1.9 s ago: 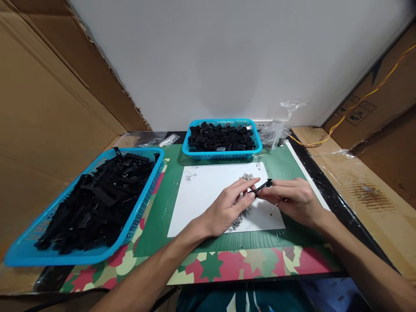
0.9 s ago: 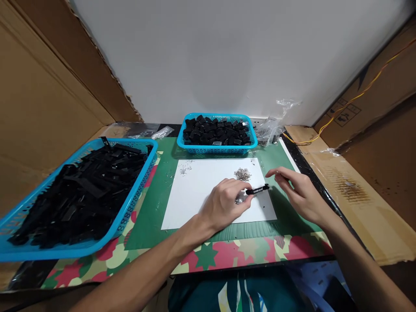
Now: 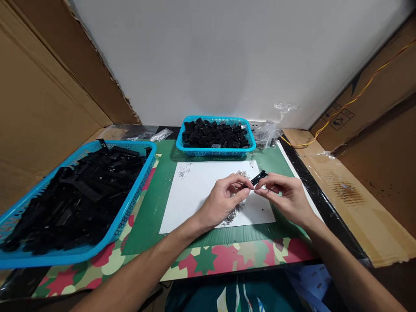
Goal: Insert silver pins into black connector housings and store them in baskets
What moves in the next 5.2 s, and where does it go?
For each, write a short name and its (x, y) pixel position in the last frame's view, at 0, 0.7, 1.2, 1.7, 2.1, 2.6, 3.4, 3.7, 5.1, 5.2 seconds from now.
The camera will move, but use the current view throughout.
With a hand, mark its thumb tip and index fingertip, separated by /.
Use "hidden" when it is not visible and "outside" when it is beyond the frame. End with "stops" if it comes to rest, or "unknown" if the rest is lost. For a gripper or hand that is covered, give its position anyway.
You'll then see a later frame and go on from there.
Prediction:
black connector housing: (257, 179) (256, 177) (250, 172) (247, 172) (253, 177) (257, 195) (262, 196) (261, 196) (256, 194) (257, 194)
thin metal pick tool: hidden hidden hidden hidden hidden (272, 201) (270, 207) (269, 207) (264, 202) (264, 202)
left hand: (254, 190)/(255, 189) (254, 192)/(254, 194) (246, 181)/(245, 186) (243, 179)/(241, 187) (248, 183)/(246, 189) (256, 201)/(255, 198) (257, 206)/(257, 204) (255, 203)/(254, 207) stops
right hand: (258, 190)/(258, 193) (254, 190)/(254, 195) (246, 184)/(242, 186) (245, 188)/(241, 186) (250, 192)/(246, 192) (262, 199)/(262, 204) (265, 210)/(261, 211) (264, 211)/(260, 214) (257, 204)/(258, 209) (258, 203)/(260, 209)

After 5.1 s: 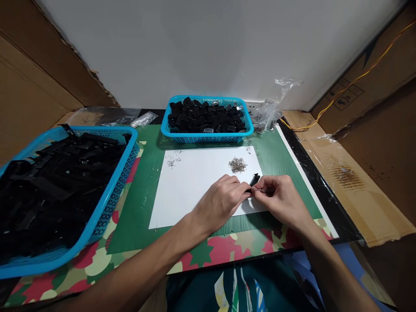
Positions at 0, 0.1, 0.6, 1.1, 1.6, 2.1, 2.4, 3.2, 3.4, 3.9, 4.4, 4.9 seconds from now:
black connector housing: (253, 183) (254, 183) (255, 184) (254, 185) (256, 190) (255, 191) (253, 193) (253, 194) (253, 194) (258, 185) stops
thin metal pick tool: (261, 191) (261, 191) (260, 192) (261, 187) (266, 172) (262, 174) (262, 177) (262, 187) (261, 188) (262, 193) stops
left hand: (250, 193)/(250, 194) (250, 194)/(250, 194) (253, 197)/(252, 195) (253, 197)/(251, 194) (251, 196)/(253, 192) (253, 196)/(253, 194) (253, 196)/(251, 197) (253, 199)/(254, 194) (252, 198)/(254, 194) (251, 198)/(251, 200) stops
right hand: (255, 193)/(255, 198) (255, 192)/(257, 199) (258, 193)/(255, 199) (261, 190)/(252, 194) (266, 168)/(264, 174) (256, 175)/(258, 186) (257, 178)/(255, 185) (258, 190)/(257, 198) (257, 193)/(252, 196) (256, 196)/(258, 205) (256, 194)/(257, 199) (257, 198)/(262, 206)

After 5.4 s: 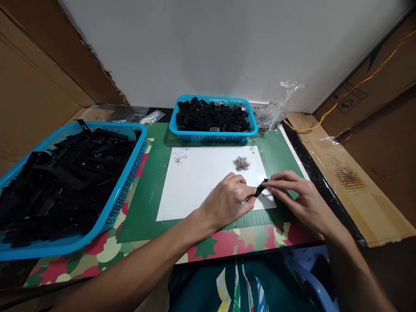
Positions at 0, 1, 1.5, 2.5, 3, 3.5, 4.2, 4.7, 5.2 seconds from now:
black connector housing: (261, 188) (258, 192) (259, 192) (257, 172) (258, 180) (259, 181) (258, 181) (259, 182) (255, 186)
thin metal pick tool: (265, 187) (265, 176) (270, 177) (247, 239) hidden hidden hidden hidden (264, 172)
left hand: (255, 196)/(254, 199) (256, 197)/(254, 201) (256, 196)/(254, 201) (253, 182)/(253, 176) (256, 194)/(255, 194) (257, 194)/(255, 194) (255, 193)/(255, 195) (254, 192)/(255, 191) (253, 192)/(252, 192)
right hand: (274, 188)/(264, 187) (260, 179)/(258, 186) (266, 179)/(261, 184) (251, 237)/(247, 244) (260, 186)/(259, 190) (259, 189)/(258, 194) (258, 191)/(256, 189) (273, 168)/(262, 165) (254, 171)/(256, 169)

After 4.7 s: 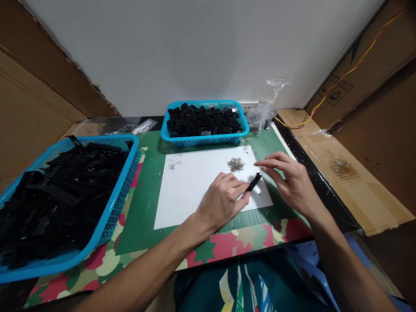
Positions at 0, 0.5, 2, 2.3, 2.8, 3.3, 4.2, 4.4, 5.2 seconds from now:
black connector housing: (254, 182) (251, 186) (218, 151) (182, 103) hidden hidden hidden hidden hidden
black connector housing: hidden hidden hidden hidden hidden hidden hidden (86, 144) (223, 160)
thin metal pick tool: hidden (257, 173) (263, 148) (257, 155) (249, 160) (244, 169) hidden hidden hidden
left hand: (249, 193)/(250, 191) (249, 193)/(247, 193) (212, 159)/(213, 150) (184, 103)/(184, 102) (220, 104)/(215, 97) (135, 117)/(135, 121) (125, 155)/(127, 152) (107, 141)/(112, 140) (227, 158)/(231, 158)
right hand: (264, 168)/(254, 166) (247, 172)/(249, 170) (257, 146)/(249, 149) (254, 153)/(247, 156) (247, 158)/(243, 166) (245, 170)/(242, 175) (240, 188)/(241, 192) (239, 193)/(235, 194) (238, 185)/(240, 186)

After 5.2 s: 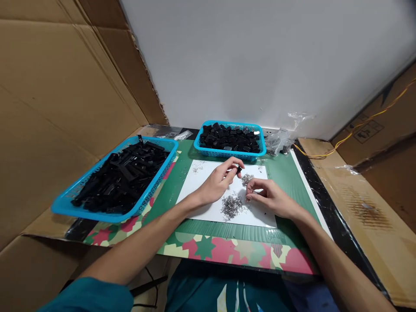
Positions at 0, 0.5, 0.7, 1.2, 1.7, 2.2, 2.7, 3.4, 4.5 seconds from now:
left hand: (241, 169)/(244, 170) (247, 190)/(243, 194) (244, 191)/(242, 194) (244, 188)/(241, 190) (243, 188)/(241, 192) (243, 194)/(245, 191) (244, 193)/(243, 197) (243, 200)/(243, 199) (243, 185)/(241, 192)
right hand: (246, 194)/(248, 196) (245, 187)/(247, 187) (244, 189)/(247, 188) (245, 189)/(245, 193) (247, 187)/(246, 190) stops

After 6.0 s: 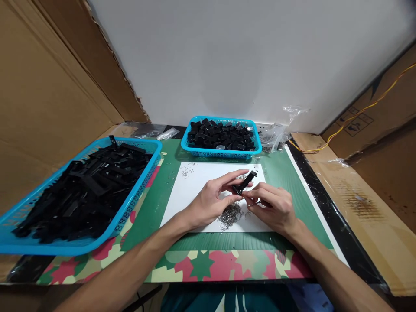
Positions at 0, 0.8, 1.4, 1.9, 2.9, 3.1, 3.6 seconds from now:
black connector housing: (244, 182) (246, 183) (251, 187) (253, 199) (254, 203) (254, 203) (250, 201)
left hand: (244, 196)/(248, 170) (242, 196)/(249, 176) (244, 196)/(256, 186) (256, 206)/(255, 195) (252, 206)/(253, 205) stops
right hand: (250, 196)/(245, 199) (249, 195)/(247, 201) (258, 191)/(250, 192) (267, 200)/(260, 202) (257, 188)/(257, 191) (257, 190)/(257, 194) (259, 194)/(256, 199)

